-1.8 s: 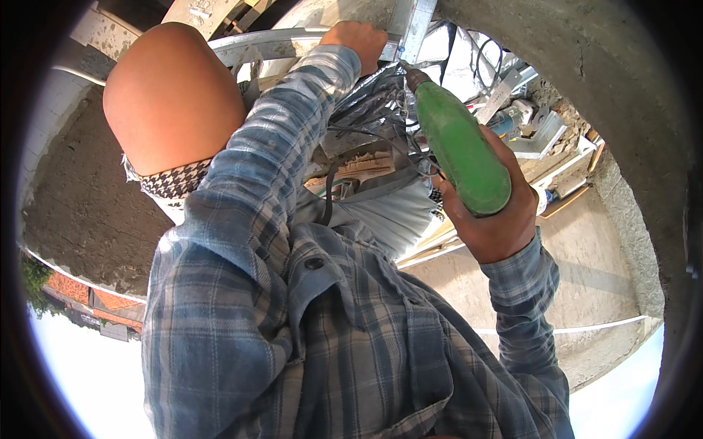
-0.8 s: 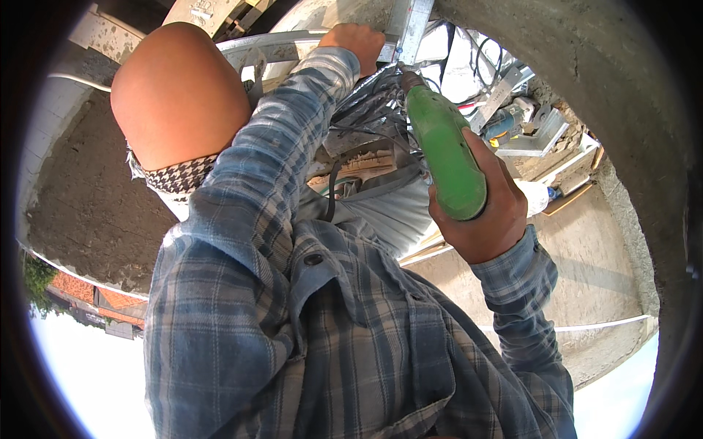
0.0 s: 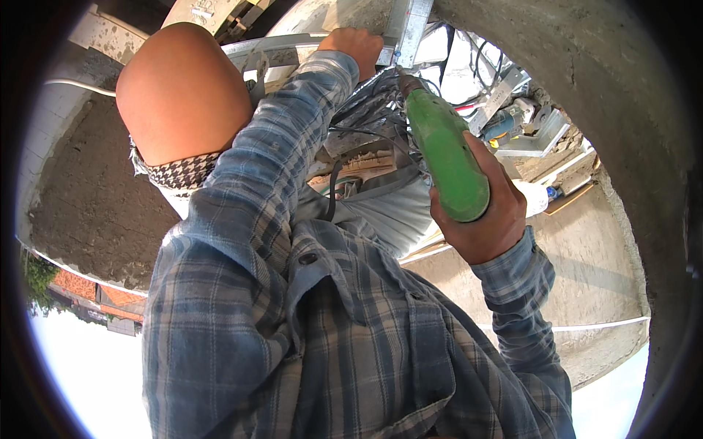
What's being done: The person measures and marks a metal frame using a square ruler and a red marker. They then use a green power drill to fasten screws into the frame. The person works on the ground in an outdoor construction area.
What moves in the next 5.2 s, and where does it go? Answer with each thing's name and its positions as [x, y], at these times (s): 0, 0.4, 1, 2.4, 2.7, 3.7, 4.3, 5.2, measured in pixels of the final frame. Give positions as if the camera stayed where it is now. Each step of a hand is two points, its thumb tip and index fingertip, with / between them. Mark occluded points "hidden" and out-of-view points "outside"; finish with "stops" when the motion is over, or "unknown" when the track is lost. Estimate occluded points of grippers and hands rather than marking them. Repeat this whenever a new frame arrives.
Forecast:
green power drill: [445, 149] [442, 147] [435, 143] [434, 243] [405, 224] [403, 214] [406, 220] [412, 212]
L-shaped silver metal frame: [310, 46] [309, 46] [308, 44] [410, 84] [378, 92] stops
left hand: [366, 60]/[366, 51] [366, 60]/[366, 50] [365, 59]/[367, 51] [365, 68]/[398, 27] [436, 157]/[420, 144] [444, 189]/[429, 194] [448, 196]/[435, 201] [449, 191]/[440, 192]
right hand: [443, 198]/[470, 132] [444, 196]/[469, 130] [444, 186]/[461, 122] [418, 260]/[444, 246] [388, 270]/[423, 254] [345, 271]/[344, 262] [345, 289]/[344, 284] [364, 343]/[360, 328]

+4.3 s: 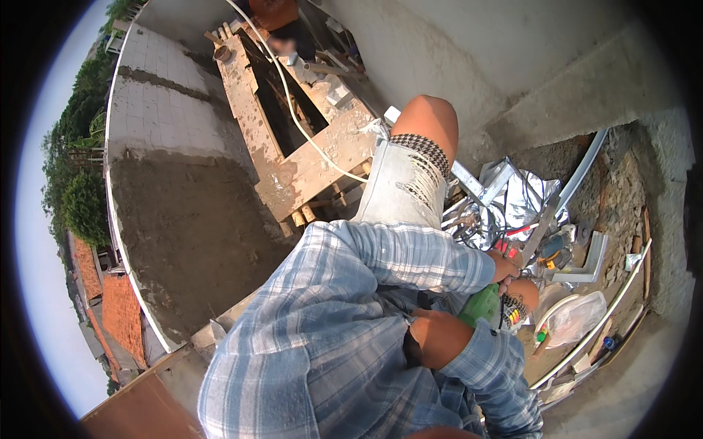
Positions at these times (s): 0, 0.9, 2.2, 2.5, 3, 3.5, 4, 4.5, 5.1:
green power drill: [481, 305] [486, 302] [485, 332] [488, 329] [489, 327] [490, 327] [488, 326] [488, 327] [489, 309]
small thin gray metal tool: hidden hidden hidden hidden [312, 73] [391, 58] hidden hidden hidden
left hand: [518, 272]/[507, 280] [518, 272]/[511, 277] [292, 61]/[312, 64] [288, 63]/[306, 55] [302, 65]/[309, 59] [395, 61]/[403, 69] [529, 214]/[521, 215] [534, 221]/[520, 212] [510, 274]/[497, 272]
right hand: [415, 348]/[416, 342] [446, 351]/[445, 330] [467, 338]/[492, 321] [471, 335]/[495, 318] [473, 332]/[496, 316] [475, 331]/[497, 316] [476, 330]/[498, 315] [476, 331]/[498, 316] [481, 312]/[502, 299]

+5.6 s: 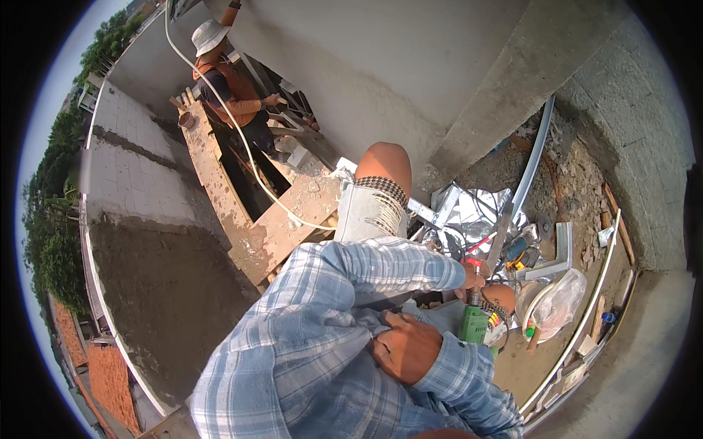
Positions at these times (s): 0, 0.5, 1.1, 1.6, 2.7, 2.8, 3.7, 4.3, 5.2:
green power drill: [473, 323] [477, 319] [477, 325] [476, 325] [474, 322] [477, 329] [472, 345] [469, 356] [478, 333]
metal drill bit: hidden hidden hidden hidden hidden hidden [398, 300] [420, 319] hidden
right hand: [376, 349]/[388, 342] [389, 354]/[393, 347] [387, 353]/[387, 346] [385, 357]/[383, 348] [391, 349]/[391, 346] [386, 350]/[388, 348] [417, 300]/[410, 291] [432, 327]/[429, 301] [386, 365]/[388, 355]

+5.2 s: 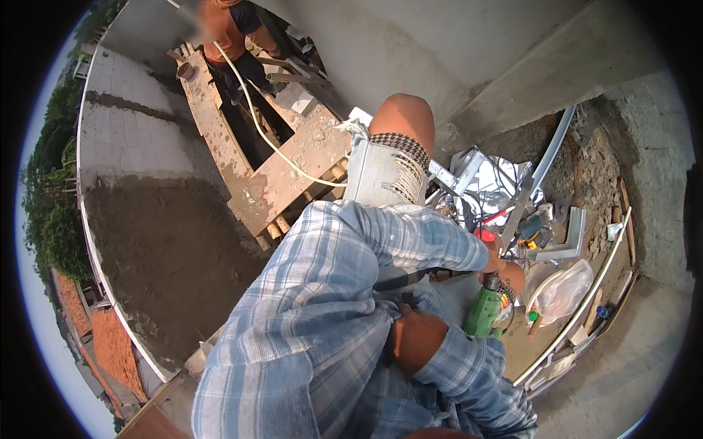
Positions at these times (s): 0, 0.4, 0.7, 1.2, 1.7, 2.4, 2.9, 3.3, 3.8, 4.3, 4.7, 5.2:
left hand: [500, 266]/[486, 269] [502, 265]/[487, 270] [503, 265]/[490, 272] [504, 265]/[487, 271] [502, 262]/[487, 271] [501, 270]/[492, 270] [505, 267]/[490, 274] [494, 266]/[485, 269] [500, 265]/[497, 266] [503, 263]/[495, 268] [508, 231]/[505, 234] [504, 210]/[507, 213]
right hand: [391, 345]/[394, 334] [395, 339]/[393, 330] [395, 337]/[395, 330] [384, 342]/[392, 334] [384, 341]/[390, 336] [380, 333]/[384, 329] [376, 333]/[371, 323] [369, 330]/[364, 320] [537, 267]/[546, 255] [505, 271]/[516, 264] [459, 316]/[497, 294] [464, 310]/[506, 285]

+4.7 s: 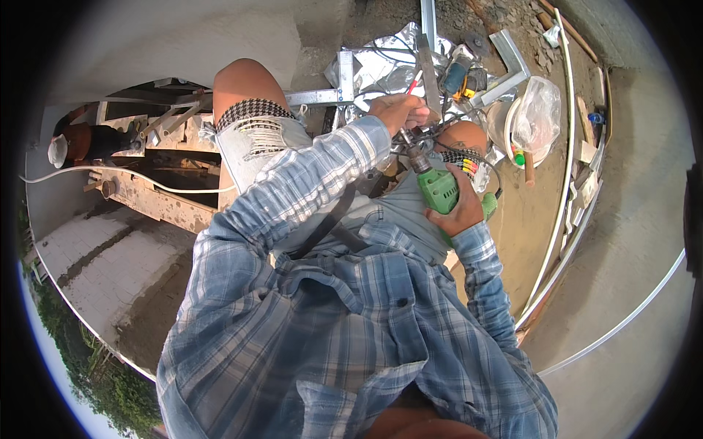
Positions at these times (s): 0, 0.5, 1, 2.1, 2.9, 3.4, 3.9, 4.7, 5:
green power drill: [437, 189] [428, 183] [435, 179] [452, 117] [372, 91] [351, 85] [355, 85] [349, 87] [357, 86]
L-shaped silver metal frame: [312, 98] [312, 98] [312, 98] [275, 98] [261, 97] [267, 98] [268, 97] [260, 97] [262, 96]
left hand: [415, 99]/[419, 104] [390, 85]/[398, 84] [398, 90]/[406, 95] [360, 99]/[330, 66] [310, 102]/[311, 95] [314, 106]/[317, 98] [316, 107]/[318, 99] [309, 112]/[312, 104] [308, 114]/[312, 105]
right hand: [431, 212]/[453, 167] [421, 207]/[447, 153] [423, 201]/[454, 148] [456, 160]/[482, 111] [388, 117]/[385, 76] [366, 103]/[361, 65] [370, 105]/[365, 67] [359, 105]/[356, 68] [371, 108]/[366, 69]

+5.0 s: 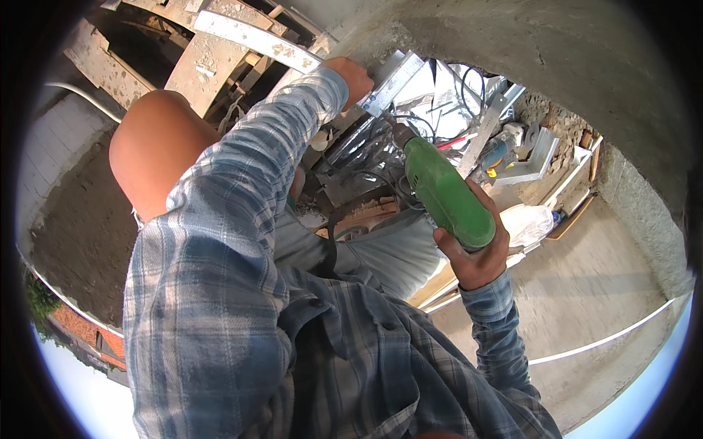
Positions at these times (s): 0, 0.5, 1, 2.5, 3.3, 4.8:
green power drill: [446, 190] [443, 192] [440, 191] [431, 186] [426, 188] [422, 189]
right hand: [444, 235]/[469, 183] [442, 234]/[468, 185] [439, 234]/[464, 181] [429, 229]/[451, 170] [426, 232]/[449, 167] [422, 235]/[444, 166]

